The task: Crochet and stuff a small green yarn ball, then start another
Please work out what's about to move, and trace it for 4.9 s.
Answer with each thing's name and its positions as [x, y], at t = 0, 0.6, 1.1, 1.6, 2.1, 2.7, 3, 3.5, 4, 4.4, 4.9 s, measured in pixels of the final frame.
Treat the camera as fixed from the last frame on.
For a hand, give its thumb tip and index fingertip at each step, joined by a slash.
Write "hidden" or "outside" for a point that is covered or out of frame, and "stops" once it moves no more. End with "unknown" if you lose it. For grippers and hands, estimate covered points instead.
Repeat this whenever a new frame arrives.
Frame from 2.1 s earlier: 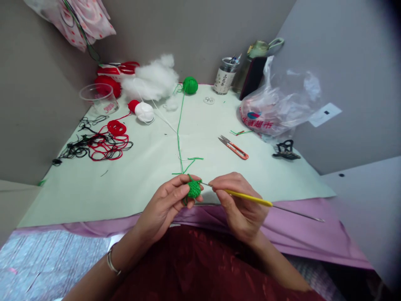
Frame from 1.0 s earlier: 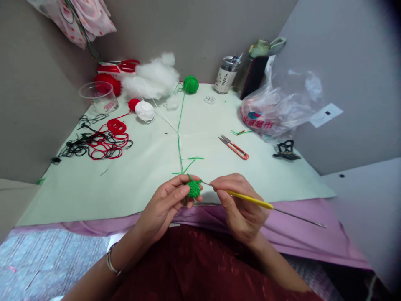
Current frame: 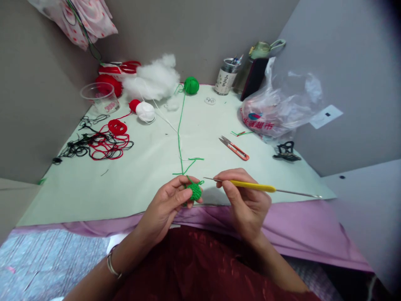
small green crocheted ball: [195, 191] [194, 192] [194, 192] [195, 192] [195, 191] [195, 191] [196, 194] [197, 197] [198, 202] [194, 206] [193, 193]
yellow-handled crochet hook: [253, 186] [251, 192] [251, 192] [251, 192] [250, 192] [246, 202] [246, 195] [240, 194] [241, 198] [236, 202] [234, 198]
left hand: [197, 188]/[198, 183] [196, 188]/[198, 183] [196, 187]/[198, 184] [196, 187]/[199, 184] [195, 186]/[199, 183] [196, 187]/[199, 182] [200, 195]/[202, 181] [200, 205]/[197, 162] [202, 209]/[200, 166] [198, 214]/[197, 159] [204, 201]/[188, 151]
right hand: [222, 182]/[218, 180] [219, 187]/[214, 187] [220, 188]/[215, 186] [219, 188]/[213, 186] [218, 188]/[214, 185] [213, 191]/[208, 188] [214, 188]/[208, 185] [209, 194]/[204, 191] [208, 193]/[201, 191] [203, 196]/[195, 194] [202, 191]/[195, 190]

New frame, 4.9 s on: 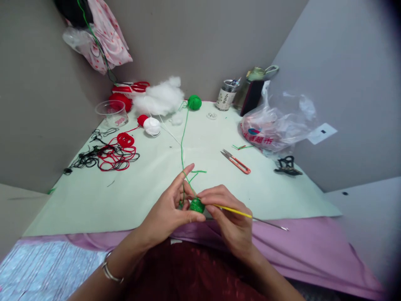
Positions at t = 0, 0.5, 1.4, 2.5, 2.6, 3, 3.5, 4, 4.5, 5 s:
yellow-handled crochet hook: [237, 212] [238, 204] [242, 188] [231, 256] [230, 262] [237, 255] [232, 247] [232, 259] [257, 215] [239, 193]
left hand: [208, 215]/[191, 164] [203, 205]/[186, 161] [205, 206]/[192, 168] [199, 204]/[194, 177] [202, 205]/[193, 174] [206, 208]/[193, 170] [205, 203]/[188, 169] [208, 204]/[201, 177] [199, 202]/[200, 176] [199, 198]/[207, 183]
right hand: [206, 205]/[199, 204] [209, 198]/[202, 198] [222, 194]/[216, 197] [207, 215]/[200, 214] [209, 216]/[200, 218] [208, 218]/[199, 217] [210, 213]/[200, 208] [210, 216]/[203, 213] [226, 209]/[219, 207] [224, 198]/[216, 198]

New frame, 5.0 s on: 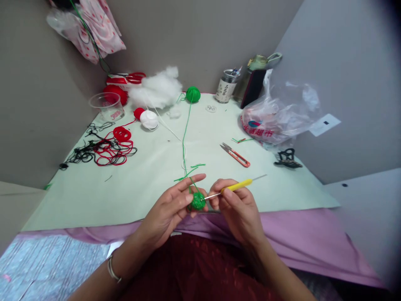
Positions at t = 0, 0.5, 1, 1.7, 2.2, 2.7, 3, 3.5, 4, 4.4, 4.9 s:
yellow-handled crochet hook: [238, 186] [244, 189] [244, 198] [251, 196] [226, 246] [229, 232] [250, 227] [248, 201] [246, 195] [244, 193] [240, 198]
long green yarn strand: [184, 159] [186, 158] [183, 157] [182, 157] [183, 158] [185, 157] [194, 157] stops
left hand: [198, 191]/[205, 176] [194, 189]/[207, 179] [205, 207]/[200, 174] [202, 203]/[199, 174] [202, 200]/[203, 176] [203, 200]/[199, 174] [193, 191]/[206, 182] [194, 193]/[203, 181] [195, 198]/[201, 174] [198, 194]/[209, 180] [203, 202]/[199, 169]
right hand: [223, 191]/[215, 191] [224, 191]/[217, 192] [216, 195]/[209, 195] [222, 196]/[212, 199] [204, 208]/[197, 206] [206, 205]/[198, 198] [213, 208]/[208, 202] [222, 200]/[215, 199] [225, 194]/[218, 193] [222, 193]/[215, 193] [211, 196]/[202, 193]

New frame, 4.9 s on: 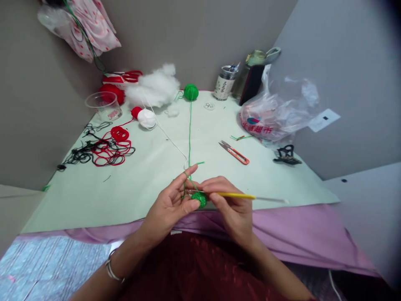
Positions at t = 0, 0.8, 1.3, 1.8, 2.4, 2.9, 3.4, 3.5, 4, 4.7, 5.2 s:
small green crocheted ball: [199, 200] [201, 196] [191, 191] [195, 195] [195, 197] [199, 193] [204, 200] [199, 199] [200, 201] [196, 204] [199, 197]
yellow-handled crochet hook: [238, 196] [236, 192] [247, 187] [248, 185] [251, 179] [241, 192] [240, 190] [239, 197] [223, 216] [251, 175] [239, 179]
long green yarn strand: [190, 153] [188, 152] [190, 148] [188, 148] [188, 148] [186, 145] [188, 149] [194, 148] [194, 146] [201, 148] [202, 146]
left hand: [201, 200]/[197, 167] [201, 191]/[202, 171] [196, 183]/[203, 169] [202, 181]/[200, 163] [202, 183]/[201, 164] [201, 180]/[194, 158] [207, 186]/[202, 164] [204, 182]/[199, 163] [203, 179]/[197, 159] [204, 183]/[204, 165] [204, 177]/[203, 164]
right hand: [209, 195]/[200, 192] [211, 185]/[204, 184] [219, 183]/[210, 182] [219, 182]/[210, 182] [224, 179]/[216, 182] [214, 187]/[204, 185] [208, 183]/[200, 181] [204, 187]/[194, 182] [209, 186]/[199, 181] [226, 174]/[221, 177] [213, 176]/[206, 175]

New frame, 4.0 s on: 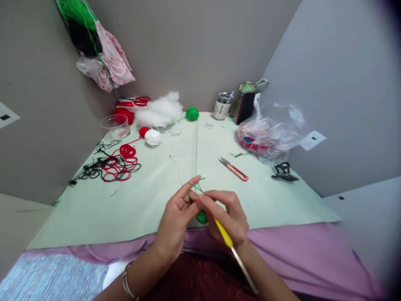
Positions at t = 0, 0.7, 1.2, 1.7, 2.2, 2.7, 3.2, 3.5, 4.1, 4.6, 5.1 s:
small green crocheted ball: [202, 217] [198, 220] [201, 213] [198, 217] [190, 220] [196, 210] [150, 187] [167, 191] [171, 192] [177, 203] [177, 203]
yellow-handled crochet hook: [223, 232] [247, 192] [237, 196] [244, 193] [245, 198] [223, 205] [137, 189] [158, 195] [189, 186] [258, 174] [209, 199]
orange thread snips: [234, 170] [234, 170] [234, 170] [234, 170] [234, 170] [234, 170] [227, 160] [195, 176] [226, 173] stops
long green yarn strand: [196, 164] [202, 166] [203, 165] [202, 164] [203, 163] [205, 163] [194, 162] [202, 158] [193, 162] stops
left hand: [205, 196]/[199, 176] [205, 199]/[205, 182] [205, 193]/[204, 181] [206, 194]/[203, 181] [201, 197]/[202, 182] [199, 193]/[194, 194] [140, 168]/[140, 175] [154, 174]/[155, 182] [175, 179]/[173, 180] [197, 198]/[193, 193] [194, 198]/[199, 194]
right hand: [210, 202]/[201, 197] [225, 191]/[220, 194] [214, 192]/[207, 192] [222, 192]/[216, 194] [223, 194]/[217, 196] [203, 197]/[198, 186] [231, 163]/[226, 167] [193, 180]/[193, 180] [202, 191]/[206, 160] [239, 162]/[228, 149] [192, 203]/[198, 211]

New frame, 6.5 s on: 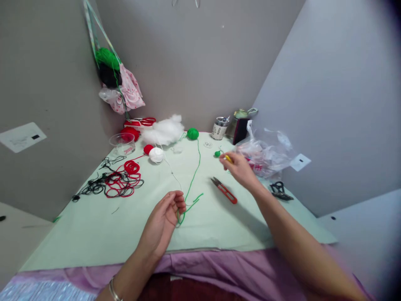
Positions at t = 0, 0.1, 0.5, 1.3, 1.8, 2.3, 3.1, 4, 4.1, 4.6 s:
yellow-handled crochet hook: [228, 159] [219, 176] [204, 220] [220, 212] [220, 209] [199, 196] [226, 186] [206, 215] [208, 211] [213, 211]
long green yarn strand: [192, 178] [192, 179] [191, 188] [185, 191] [191, 189] [171, 193] [171, 192] [180, 186] [180, 187] [185, 190]
short green yarn scraps: [197, 199] [197, 199] [197, 199] [197, 199] [197, 199] [189, 203] [212, 187] [217, 177] stops
left hand: [178, 192]/[180, 193] [176, 192]/[179, 192] [165, 192]/[170, 202] [190, 211]/[197, 218] [189, 207]/[189, 203] [153, 189]/[149, 187] [157, 190]/[154, 188] [189, 211]/[194, 209] [192, 214]/[197, 212] [192, 217]/[194, 216]
right hand: [219, 160]/[219, 162] [209, 177]/[209, 182] [185, 227]/[188, 232] [202, 209]/[204, 223] [206, 204]/[201, 215] [199, 199]/[197, 200] [224, 189]/[219, 184] [194, 208]/[187, 213] [195, 207]/[189, 211] [195, 215]/[198, 216]

